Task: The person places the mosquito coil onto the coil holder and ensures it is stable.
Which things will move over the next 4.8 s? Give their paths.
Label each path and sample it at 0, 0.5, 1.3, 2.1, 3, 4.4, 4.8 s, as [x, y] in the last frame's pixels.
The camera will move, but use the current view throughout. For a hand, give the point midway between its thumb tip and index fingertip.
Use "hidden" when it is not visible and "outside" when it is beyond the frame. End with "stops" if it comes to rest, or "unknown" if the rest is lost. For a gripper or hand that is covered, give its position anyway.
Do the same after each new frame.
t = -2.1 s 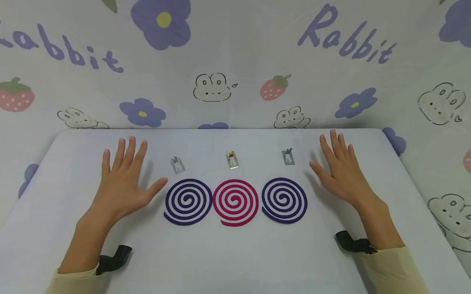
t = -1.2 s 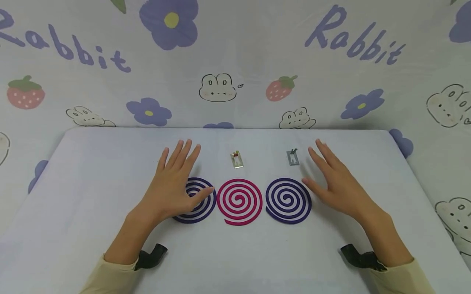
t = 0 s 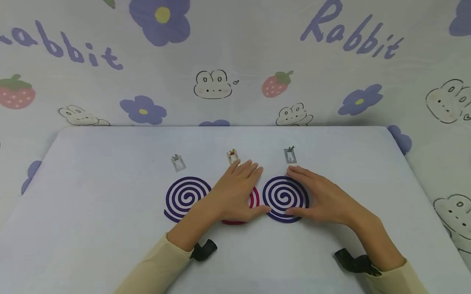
purple mosquito coil: [286, 198] [286, 198] [286, 198] [285, 184] [290, 159] [296, 143] [297, 142]
left hand: [266, 184] [277, 192] [277, 194] [277, 182] [280, 156] [283, 137] [284, 135]
right hand: [285, 187] [286, 191] [289, 194] [291, 183] [295, 159] [299, 133] [303, 133]

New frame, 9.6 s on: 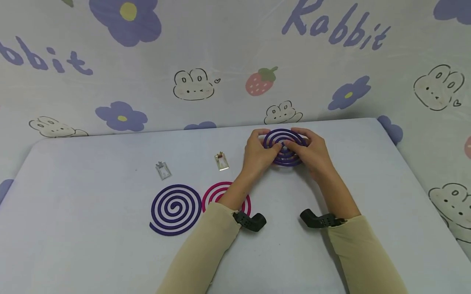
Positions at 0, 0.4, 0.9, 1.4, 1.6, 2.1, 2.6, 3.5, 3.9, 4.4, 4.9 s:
left hand: [275, 138] [275, 138] [275, 138] [274, 138] [275, 138] [276, 138] [275, 137] [269, 133] [267, 138] [252, 161] [231, 182]
right hand: [287, 136] [288, 136] [287, 136] [288, 135] [288, 135] [289, 135] [290, 135] [293, 130] [284, 130] [266, 139] [244, 167]

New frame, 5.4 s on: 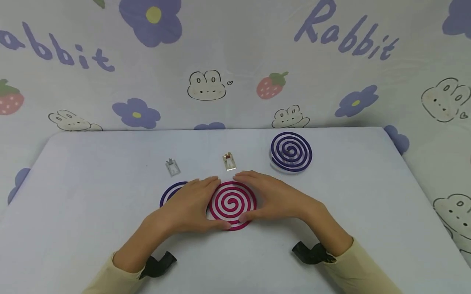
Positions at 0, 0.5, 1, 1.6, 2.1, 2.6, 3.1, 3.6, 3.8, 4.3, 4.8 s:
pink mosquito coil: [233, 206] [233, 206] [233, 206] [234, 205] [235, 203] [235, 197] [232, 182] [230, 167] [229, 161] [229, 147] [227, 145]
left hand: [231, 198] [230, 201] [230, 201] [231, 201] [232, 199] [233, 195] [231, 181] [229, 167] [228, 161] [225, 149] [221, 147]
right hand: [241, 193] [242, 198] [242, 198] [242, 199] [242, 196] [241, 192] [239, 180] [239, 166] [239, 160] [239, 149] [236, 146]

